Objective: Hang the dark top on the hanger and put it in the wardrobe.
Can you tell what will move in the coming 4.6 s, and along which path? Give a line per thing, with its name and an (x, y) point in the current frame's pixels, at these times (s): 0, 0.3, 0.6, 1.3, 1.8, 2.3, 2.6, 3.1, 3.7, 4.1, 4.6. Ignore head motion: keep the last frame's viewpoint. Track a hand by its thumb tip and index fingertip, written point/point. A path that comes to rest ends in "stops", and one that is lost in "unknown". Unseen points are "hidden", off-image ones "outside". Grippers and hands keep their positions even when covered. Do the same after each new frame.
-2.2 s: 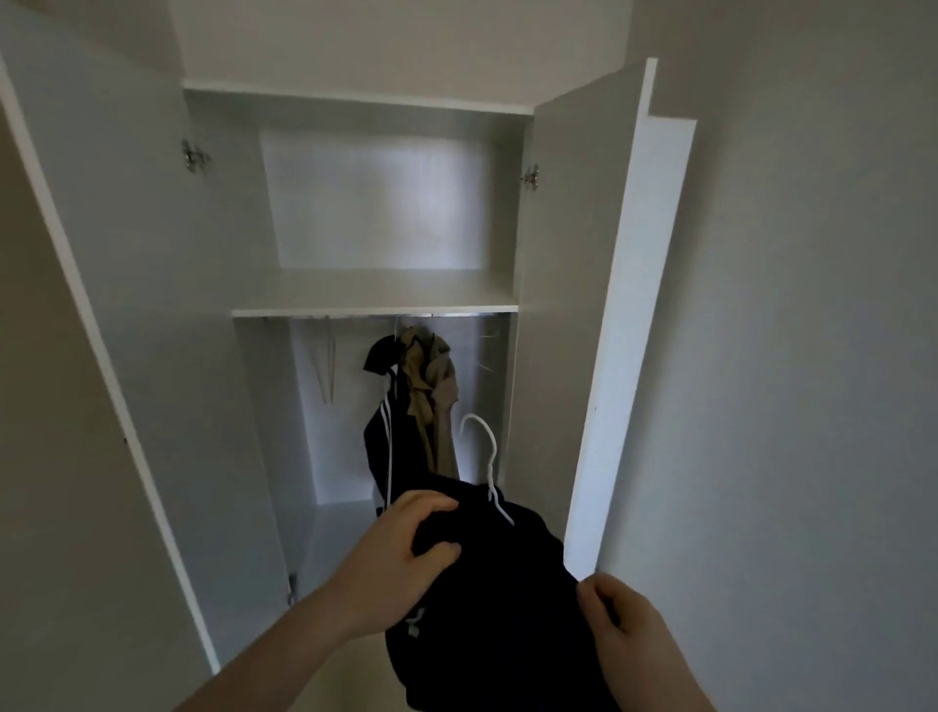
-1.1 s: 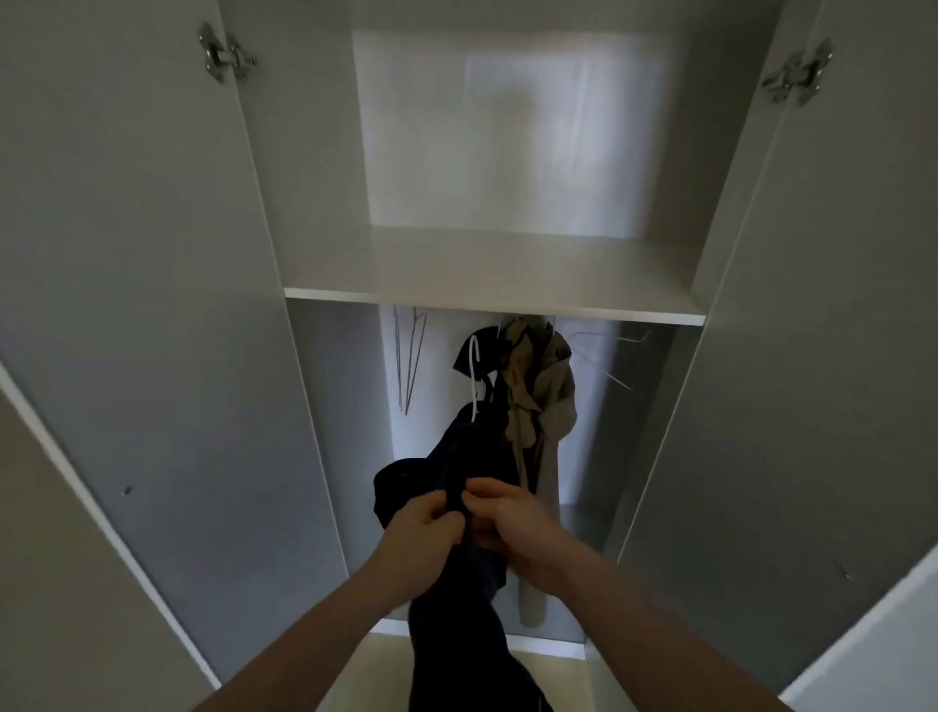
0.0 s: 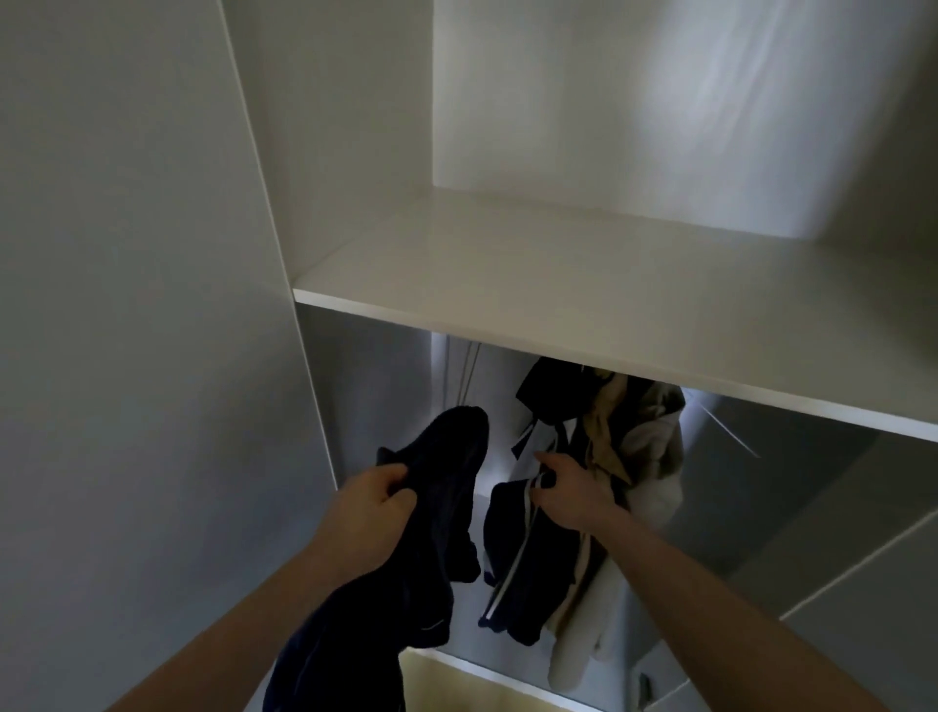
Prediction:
dark navy top on white hanger: (403, 565) (452, 533) (498, 510) (469, 525) (492, 521) (488, 483) (497, 478) (490, 489) (484, 482) stops
black jacket with white stripes: (531, 521) (543, 521) (562, 512) (543, 512) (549, 484) (536, 480) stops
copper wire hanger: (472, 370) (472, 370) (472, 370) (472, 370) (472, 370) (472, 370) (472, 370) (472, 370) (466, 393) (467, 395) (484, 492)
left hand: (403, 494)/(403, 509) (449, 481)/(448, 496) (492, 501)/(498, 515) (482, 520)/(485, 531) (494, 433)/(492, 444) (510, 394)/(512, 406) (509, 406)/(512, 414) (519, 441)/(510, 444) (469, 415)/(460, 400) (473, 420)/(475, 416) (502, 578)/(495, 575)
right hand: (530, 488)/(541, 455) (557, 486)/(557, 469) (559, 481)/(560, 467) (553, 483)/(556, 454) (570, 498)/(572, 471) (589, 514)/(586, 484) (579, 508)/(583, 482) (567, 505)/(574, 481) (562, 506)/(568, 482) (586, 507)/(597, 480) (569, 586)/(572, 556)

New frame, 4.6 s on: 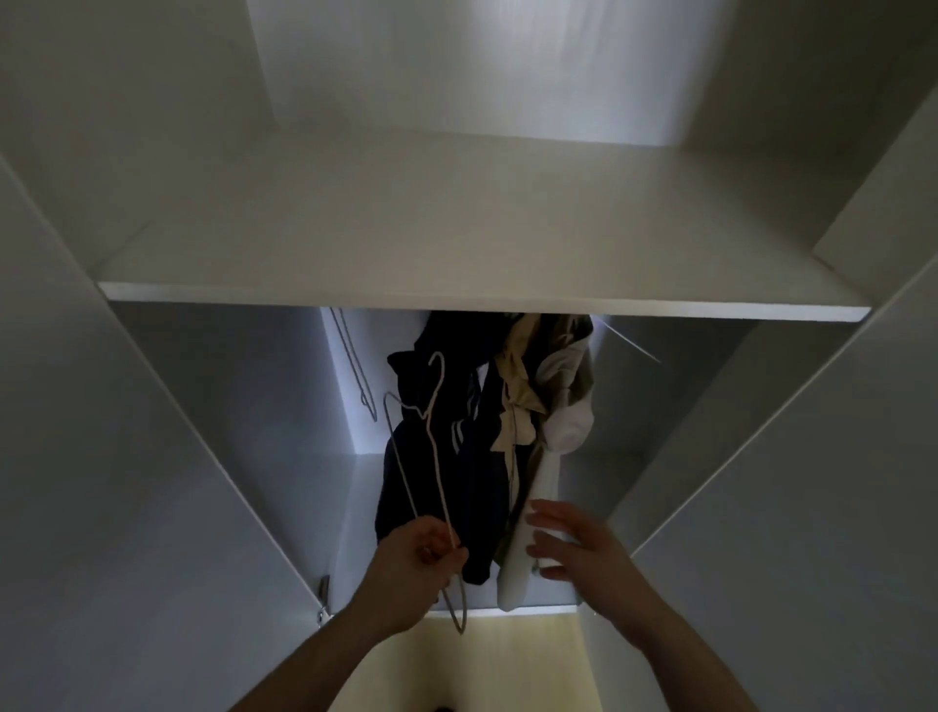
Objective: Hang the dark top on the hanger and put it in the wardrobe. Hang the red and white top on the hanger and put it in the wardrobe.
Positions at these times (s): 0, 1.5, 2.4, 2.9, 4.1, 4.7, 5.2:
copper wire hanger: (428, 477) outside hidden hidden hidden hidden hidden
left hand: (464, 555)/(456, 554) outside unknown

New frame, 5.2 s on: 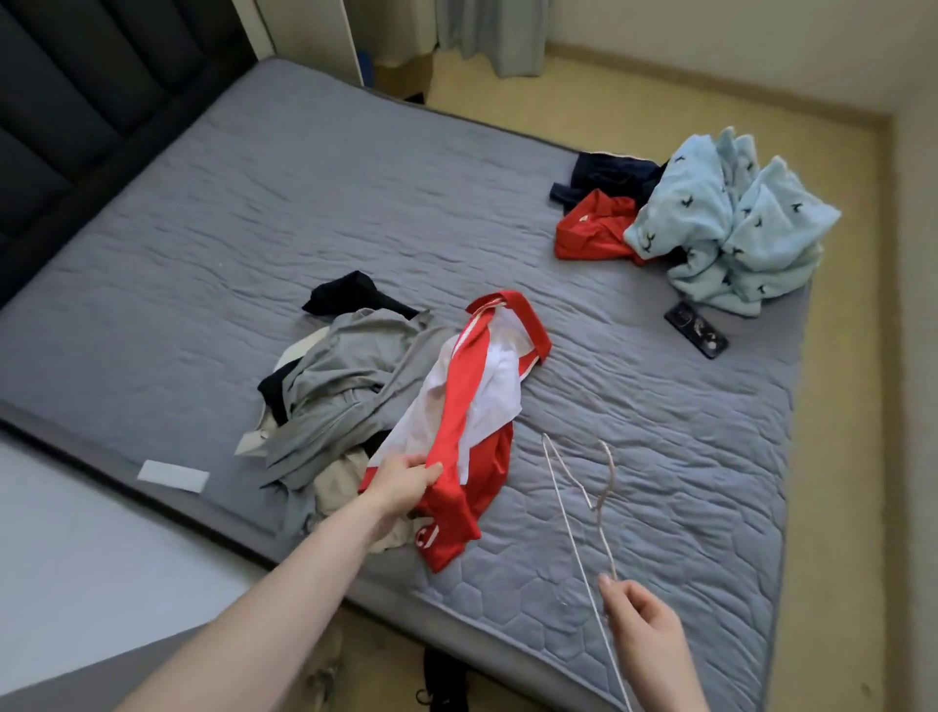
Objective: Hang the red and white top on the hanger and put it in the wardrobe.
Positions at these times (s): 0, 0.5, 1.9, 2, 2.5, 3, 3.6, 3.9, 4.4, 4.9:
copper wire hanger: (586, 529) (718, 690) outside outside outside hidden hidden hidden hidden hidden
red and white top: (466, 411) (555, 601) hidden hidden hidden hidden hidden hidden hidden outside
left hand: (439, 471)/(439, 474) outside unknown
right hand: (593, 581)/(609, 620) (642, 671)/(672, 702) outside outside unknown

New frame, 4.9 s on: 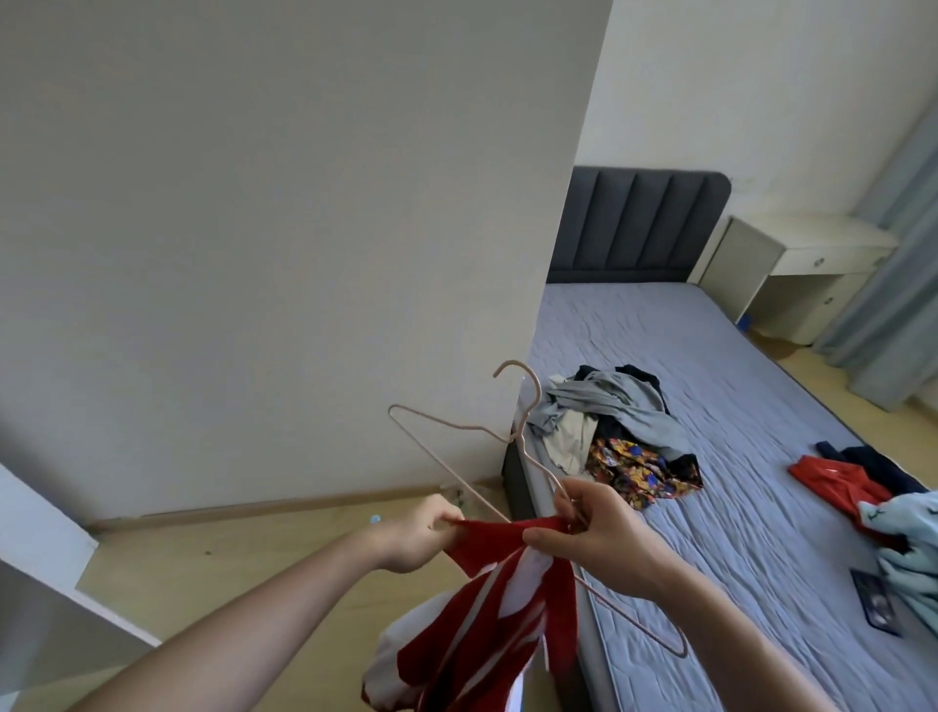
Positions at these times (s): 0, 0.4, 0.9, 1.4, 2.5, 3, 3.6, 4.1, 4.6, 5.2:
copper wire hanger: (506, 477) (526, 483) (532, 496) (487, 487) (479, 497) (449, 479) (456, 504) (452, 498) (470, 467) (485, 480)
red and white top: (484, 624) (447, 609) (378, 565) (360, 577) (362, 569) (380, 594) (412, 598) (400, 583) (428, 590) (439, 597)
left hand: (471, 524)/(462, 538) (406, 484)/(394, 504) (378, 467)/(362, 487) (397, 463)/(375, 476) (357, 452)/(342, 437) (358, 448)/(340, 433) (400, 459)/(386, 447) (405, 449)/(388, 435) (413, 457)/(399, 444) (400, 453)/(382, 444)
right hand: (526, 536)/(577, 521) (537, 503)/(585, 517) (578, 459)/(603, 506) (532, 443)/(565, 487) (434, 508)/(466, 501) (399, 480)/(436, 490) (422, 534)/(455, 515) (418, 498)/(451, 497) (443, 483)/(473, 476) (486, 503)/(512, 499)

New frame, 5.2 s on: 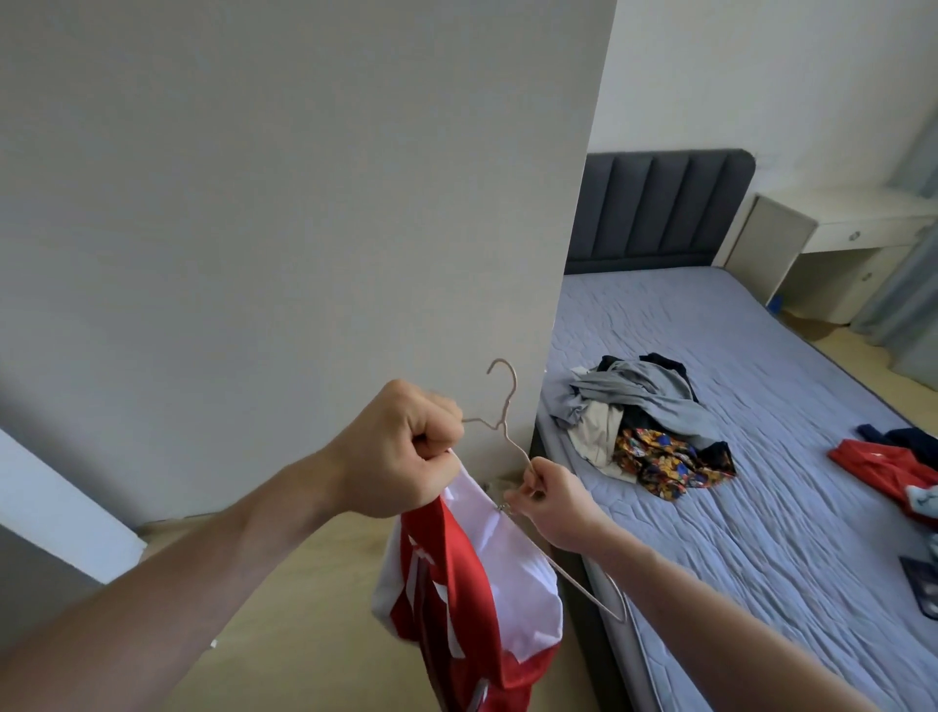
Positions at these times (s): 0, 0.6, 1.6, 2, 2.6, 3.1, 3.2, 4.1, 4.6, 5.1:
copper wire hanger: (510, 473) (548, 461) (501, 474) (508, 450) (543, 423) (562, 364) (559, 354) (537, 350) (572, 385) (624, 432)
red and white top: (469, 587) (430, 568) (398, 532) (423, 508) (420, 458) (439, 434) (435, 434) (492, 477) (480, 530) (551, 571)
left hand: (424, 447)/(406, 438) (408, 432)/(396, 418) (423, 377)/(404, 369) (475, 360)/(455, 373) (467, 332)/(441, 349) (462, 281)/(435, 301) (457, 273)/(432, 293) (414, 364)/(376, 376) (473, 427)/(449, 452) (540, 522)/(541, 528)
right hand: (512, 495)/(538, 491) (595, 449)/(594, 482) (543, 436)/(545, 484) (556, 433)/(578, 486) (598, 409)/(592, 455) (477, 531)/(474, 472) (486, 528)/(481, 479) (648, 340)/(646, 356) (573, 436)/(560, 426) (557, 469)/(557, 482)

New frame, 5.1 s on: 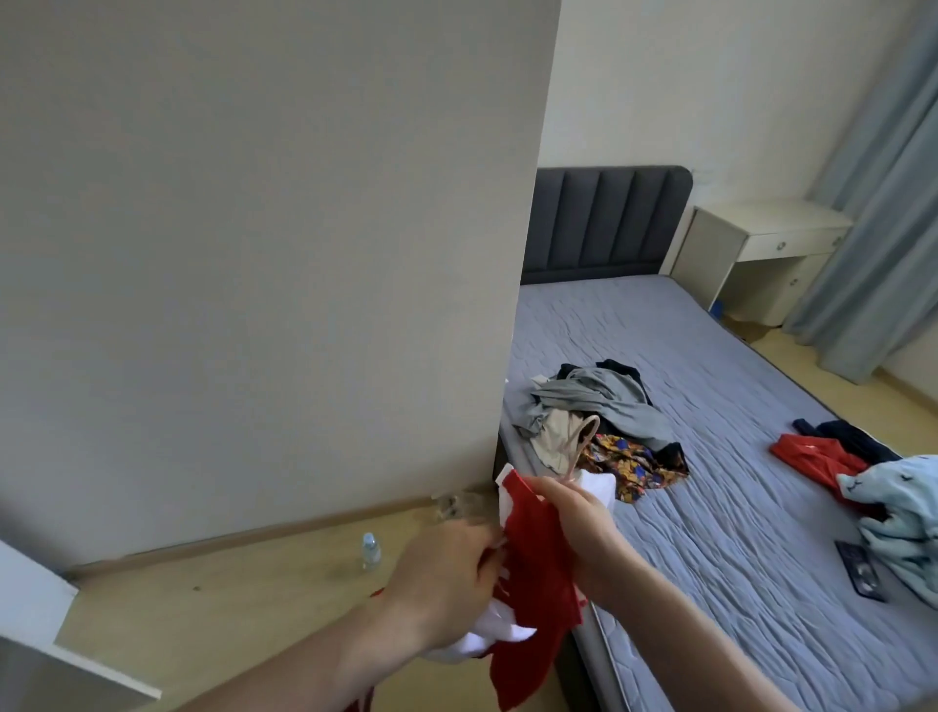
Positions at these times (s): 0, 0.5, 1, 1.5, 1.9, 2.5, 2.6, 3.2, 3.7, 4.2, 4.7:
copper wire hanger: (579, 448) (590, 407) (580, 394) (552, 417) (539, 429) (534, 453) (527, 451) (541, 430) (454, 432) (204, 468) outside
red and white top: (513, 595) (591, 539) (557, 535) (569, 555) (550, 549) (544, 572) (544, 573) (518, 547) (418, 550) (311, 593) outside
left hand: (500, 545)/(502, 550) (477, 499)/(482, 472) (510, 444)/(500, 447) (495, 453)/(476, 474) (500, 445)/(474, 467) (513, 461)/(483, 489) (520, 460)/(508, 480) (468, 469)/(434, 492) (393, 488)/(383, 510) (233, 559)/(248, 563) outside
right hand: (516, 489)/(516, 502) (596, 464)/(588, 449) (599, 446)/(588, 438) (571, 459)/(553, 465) (547, 460)/(533, 471) (550, 483)/(530, 492) (549, 486)/(527, 494) (554, 458)/(551, 437) (517, 528)/(500, 505) (307, 615)/(303, 615) outside

